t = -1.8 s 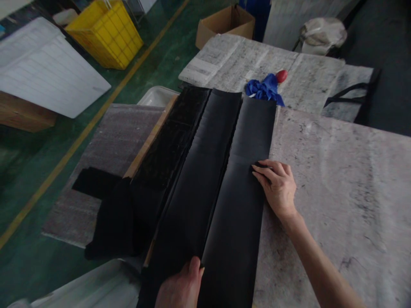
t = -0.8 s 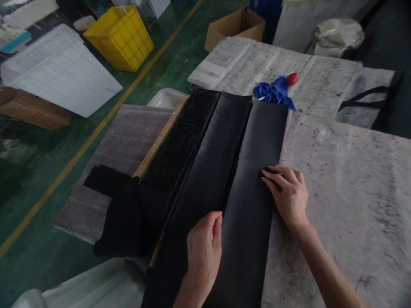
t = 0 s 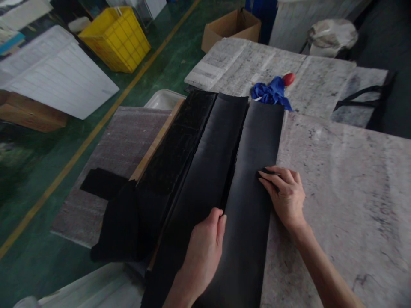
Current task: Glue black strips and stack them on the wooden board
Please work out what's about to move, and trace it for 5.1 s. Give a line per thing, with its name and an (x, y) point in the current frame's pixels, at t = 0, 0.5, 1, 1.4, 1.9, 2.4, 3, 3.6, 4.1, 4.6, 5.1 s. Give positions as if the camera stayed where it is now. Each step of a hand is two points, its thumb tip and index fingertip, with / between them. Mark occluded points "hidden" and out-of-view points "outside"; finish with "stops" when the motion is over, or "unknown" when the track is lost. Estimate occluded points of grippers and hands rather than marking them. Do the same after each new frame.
left hand: (224, 218)/(226, 219) (226, 213)/(227, 218) (226, 217)/(228, 223) (226, 220)/(225, 201) (232, 221)/(232, 199) (252, 214)/(248, 187) (251, 213)/(247, 187) (253, 214)/(247, 186) (253, 213)/(248, 187) (253, 213)/(251, 189) (262, 212)/(256, 185)
right hand: (262, 178)/(260, 173) (263, 178)/(261, 173) (264, 177)/(261, 173) (263, 177)/(261, 173) (265, 177)/(260, 172) (266, 177)/(261, 172) (265, 172)/(264, 174) (266, 175)/(267, 175) (268, 174)/(269, 177) stops

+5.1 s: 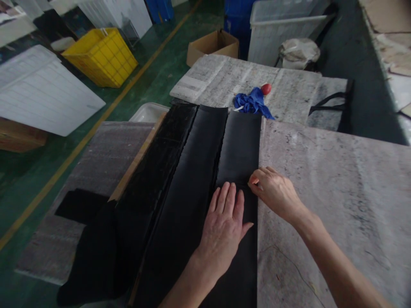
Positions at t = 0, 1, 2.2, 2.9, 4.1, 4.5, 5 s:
left hand: (249, 221)/(240, 193) (251, 226)/(243, 198) (251, 229)/(243, 200) stops
right hand: (253, 180)/(252, 184) (253, 181)/(253, 184) (255, 190)/(255, 188) (251, 188)/(256, 190) (253, 187)/(255, 190) (252, 189)/(255, 190) (250, 189)/(254, 191)

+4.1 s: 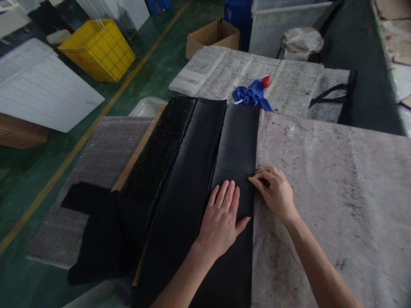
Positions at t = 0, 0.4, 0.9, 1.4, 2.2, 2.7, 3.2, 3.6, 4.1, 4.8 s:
right hand: (251, 177)/(252, 181) (249, 179)/(252, 181) (248, 179)/(251, 182) (248, 179)/(251, 182) (260, 189)/(259, 185) (251, 213)/(245, 200) (250, 212)/(244, 198) (260, 219)/(251, 210) outside outside

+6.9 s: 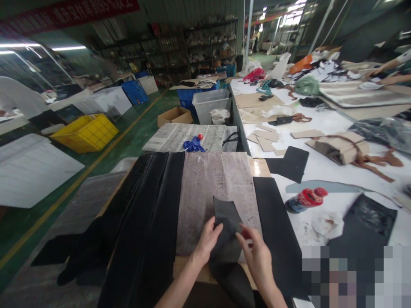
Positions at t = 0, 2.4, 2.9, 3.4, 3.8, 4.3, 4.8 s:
black strip with rounded corners: (227, 244) (244, 272) (239, 258) (239, 267) (231, 265) (239, 253) (239, 257)
left hand: (227, 223)/(227, 219) (240, 263)/(235, 258) (236, 255)/(234, 246) (238, 256)/(234, 247) (237, 256)/(235, 247) (236, 252)/(239, 246) (239, 260)/(240, 256)
right hand: (238, 236)/(238, 228) (252, 252)/(242, 247) (246, 248)/(237, 243) (248, 252)/(241, 239) (245, 265)/(234, 255) (246, 246)/(241, 241) (248, 252)/(242, 244)

